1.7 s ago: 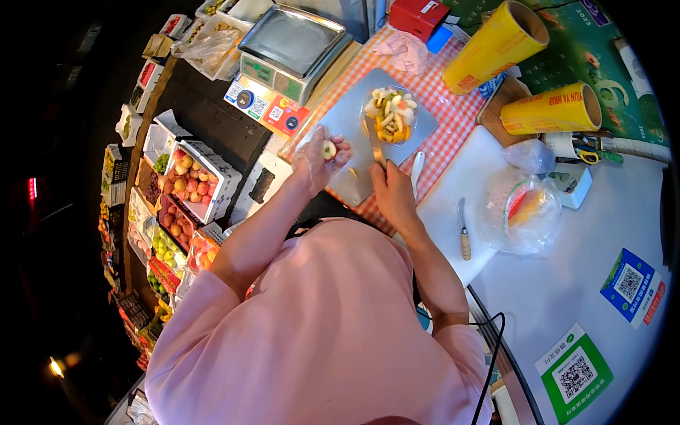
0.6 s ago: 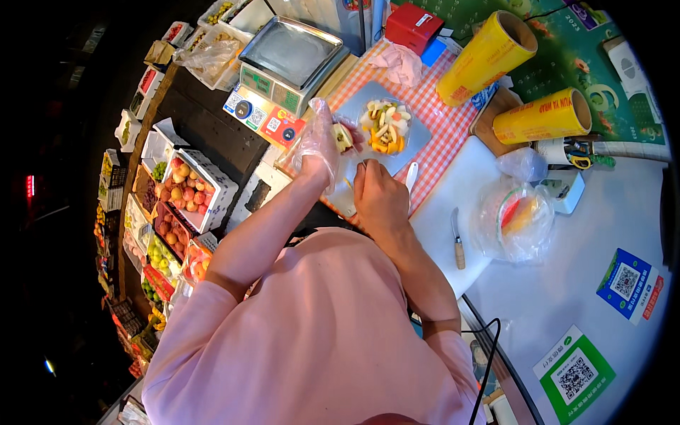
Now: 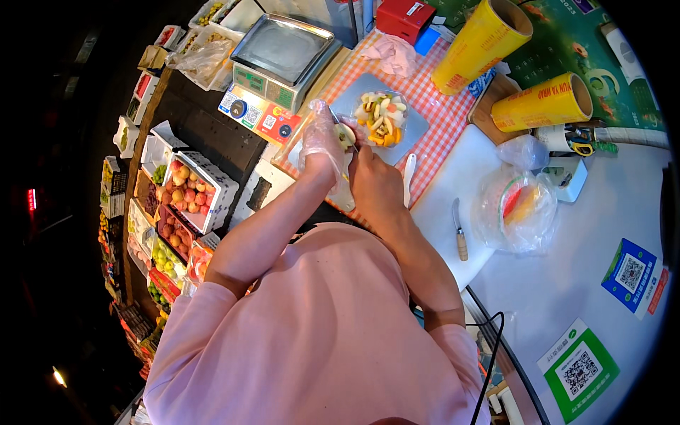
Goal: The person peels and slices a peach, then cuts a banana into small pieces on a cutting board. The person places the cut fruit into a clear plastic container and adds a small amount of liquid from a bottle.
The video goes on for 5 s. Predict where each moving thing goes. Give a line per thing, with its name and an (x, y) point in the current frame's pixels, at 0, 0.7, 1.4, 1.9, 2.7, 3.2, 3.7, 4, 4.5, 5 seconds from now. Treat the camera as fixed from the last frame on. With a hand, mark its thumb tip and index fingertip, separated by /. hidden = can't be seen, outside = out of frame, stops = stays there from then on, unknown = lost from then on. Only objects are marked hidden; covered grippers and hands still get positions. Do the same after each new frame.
wooden-handled fruit knife: (347, 134) (362, 125) (374, 117) (373, 122) (367, 128) (366, 129) (368, 127) (366, 130) (366, 128) (372, 127)
peach: (344, 135) (349, 126) (359, 117) (358, 118) (350, 119) (347, 120) (350, 118) (351, 121) (355, 125) (359, 122)
left hand: (314, 101)/(350, 122) (328, 105)/(347, 111) (353, 97)/(363, 105) (351, 99)/(364, 108) (334, 88)/(363, 102) (332, 85)/(360, 100) (336, 82)/(365, 100) (343, 84)/(367, 99) (347, 95)/(364, 113) (348, 94)/(373, 105)
right hand: (358, 164)/(363, 163) (366, 149)/(374, 152) (389, 139)/(390, 135) (386, 145)/(388, 140) (361, 147)/(364, 159) (360, 144)/(356, 157) (359, 141)/(354, 155) (360, 145)/(356, 159) (361, 142)/(360, 155) (368, 135)/(365, 149)

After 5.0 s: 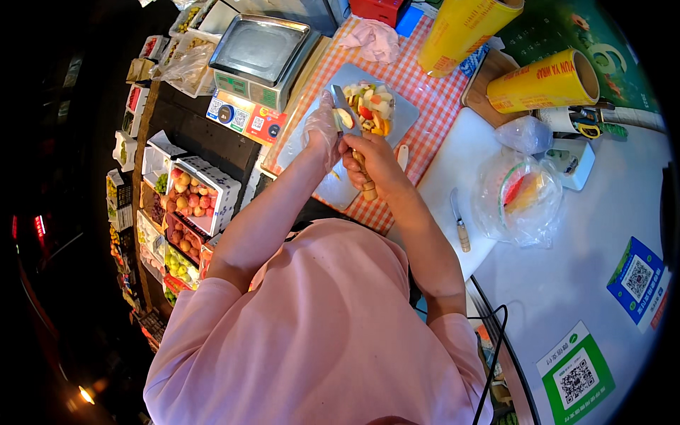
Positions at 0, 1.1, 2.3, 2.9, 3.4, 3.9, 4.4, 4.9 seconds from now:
left hand: (325, 93)/(354, 100) (320, 89)/(349, 95) (315, 88)/(333, 97) (306, 90)/(333, 102) (314, 97)/(343, 112) (319, 93)/(345, 108) (320, 96)/(345, 108) (329, 94)/(350, 104)
right hand: (349, 137)/(346, 152) (352, 129)/(347, 151) (346, 136)/(353, 146) (352, 153)/(358, 147) (349, 152)/(356, 140) (359, 142)/(363, 138) (356, 147)/(362, 140) (359, 130)/(367, 138)

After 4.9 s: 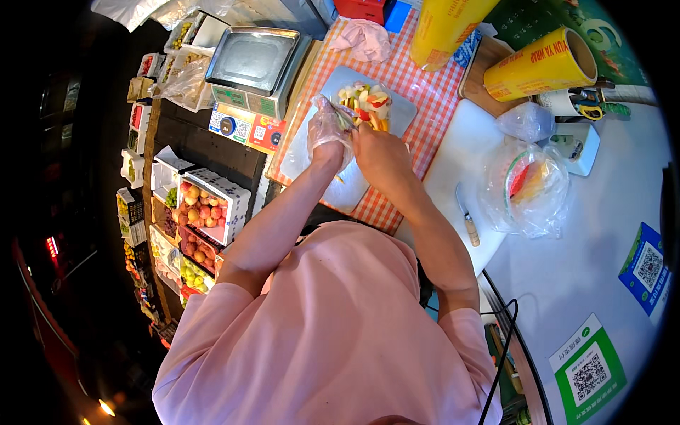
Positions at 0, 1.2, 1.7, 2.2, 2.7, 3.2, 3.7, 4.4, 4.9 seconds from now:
wooden-handled fruit knife: (347, 121) (342, 124) (346, 119) (355, 113) (360, 130) (339, 154) (316, 174) (338, 178) (349, 166)
peach: (342, 120) (336, 121) (340, 119) (342, 120) (338, 122) (311, 149) (301, 181) (319, 183) (323, 178)
left hand: (321, 100)/(344, 107) (314, 103)/(338, 111) (318, 98)/(343, 109) (329, 99)/(344, 105) (350, 127)/(347, 113) (317, 148)/(320, 134) (294, 166)/(305, 156) (309, 168)/(319, 165) (317, 164)/(326, 163)
right hand: (354, 134)/(364, 140) (351, 153)/(359, 151) (357, 141)/(363, 139) (361, 127)/(365, 135) (363, 134)/(359, 152) (346, 166)/(358, 168) (333, 189)/(342, 189) (355, 192)/(359, 188) (357, 182)/(362, 182)

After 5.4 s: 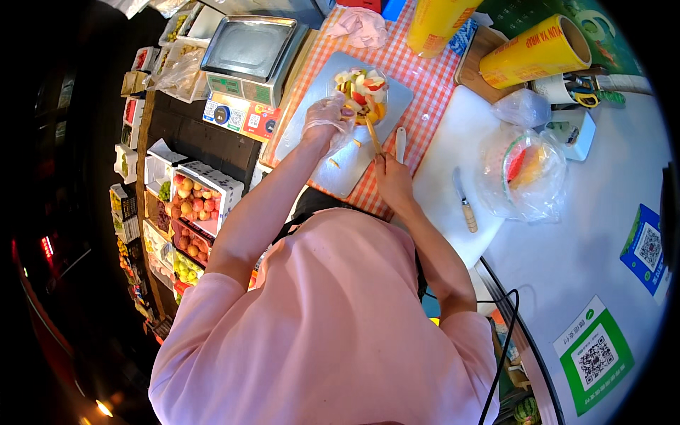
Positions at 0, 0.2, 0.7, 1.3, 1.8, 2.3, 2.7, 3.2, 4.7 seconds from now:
wooden-handled fruit knife: (375, 143) (379, 138) (348, 123) (343, 123) (342, 124) (342, 121) (347, 136) (344, 117) (351, 120)
peach: (344, 112) (329, 113) (325, 115) (323, 116) (330, 116) (333, 113) (331, 106) (336, 108) (344, 106)
left hand: (340, 94)/(346, 102) (317, 92)/(336, 101) (306, 91)/(328, 100) (299, 91)/(322, 107) (308, 91)/(326, 113) (312, 91)/(332, 111) (310, 84)/(333, 96) (314, 84)/(336, 102) (327, 84)/(343, 105)
right hand: (378, 155)/(379, 161) (379, 153)/(378, 161) (348, 136)/(340, 155) (340, 137)/(335, 158) (340, 135)/(336, 158) (344, 130)/(340, 151) (349, 137)/(349, 158) (349, 122)/(347, 141) (353, 121)/(352, 136)

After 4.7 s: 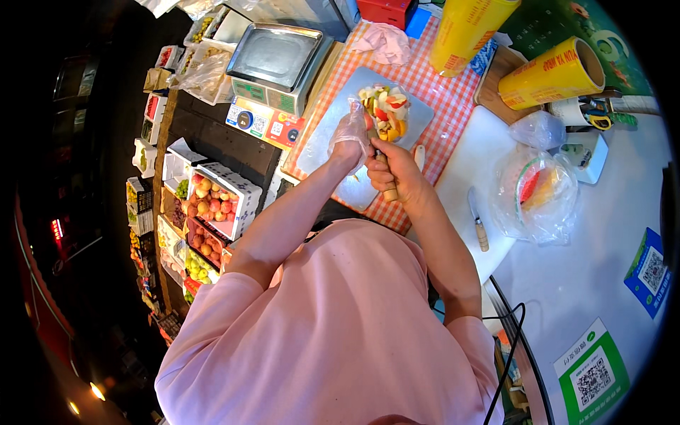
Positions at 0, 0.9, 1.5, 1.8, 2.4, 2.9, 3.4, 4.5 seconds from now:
wooden-handled fruit knife: (373, 136) (364, 132) (394, 119) (359, 136) (356, 139) (361, 135) (375, 131) (408, 134)
peach: (367, 122) (359, 123) (352, 124) (352, 123) (352, 133) (356, 130) (357, 128) hidden
left hand: (351, 100)/(365, 120) (341, 106)/(368, 119) (340, 106)/(357, 117) (343, 109)/(358, 114) (347, 109)/(357, 115) (348, 111)/(358, 115) (354, 112)/(366, 117) (347, 153)/(344, 154)
right hand: (375, 138)/(373, 152) (376, 160)/(378, 150) (392, 132)/(397, 141) (369, 154)/(377, 157) (374, 156)/(379, 155) (382, 159)/(384, 152) (389, 151)/(391, 145) (413, 143)/(420, 149)

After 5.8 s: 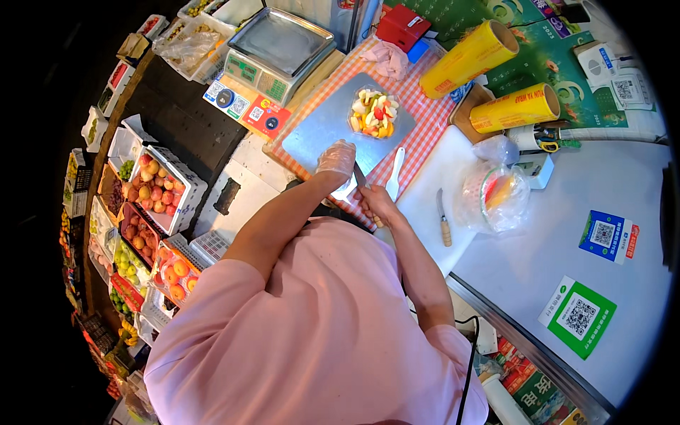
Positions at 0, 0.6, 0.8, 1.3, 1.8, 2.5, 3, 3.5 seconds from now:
wooden-handled fruit knife: (362, 183) (399, 144) (394, 146) (397, 144) (403, 149) (382, 169) (355, 159) (348, 152)
left hand: (346, 161)/(347, 153) (251, 231)/(251, 232) (241, 289)/(238, 292) (357, 117)/(356, 112) (372, 111)/(372, 102) (345, 226)/(348, 225) (221, 243)/(219, 245) (196, 243)/(204, 247)
right hand: (361, 187)/(358, 198) (398, 147)/(396, 159) (394, 153)/(391, 166) (393, 154)/(391, 166) (397, 156)/(397, 167) (375, 179)/(377, 186) (362, 174)/(367, 169) (353, 162)/(359, 155)

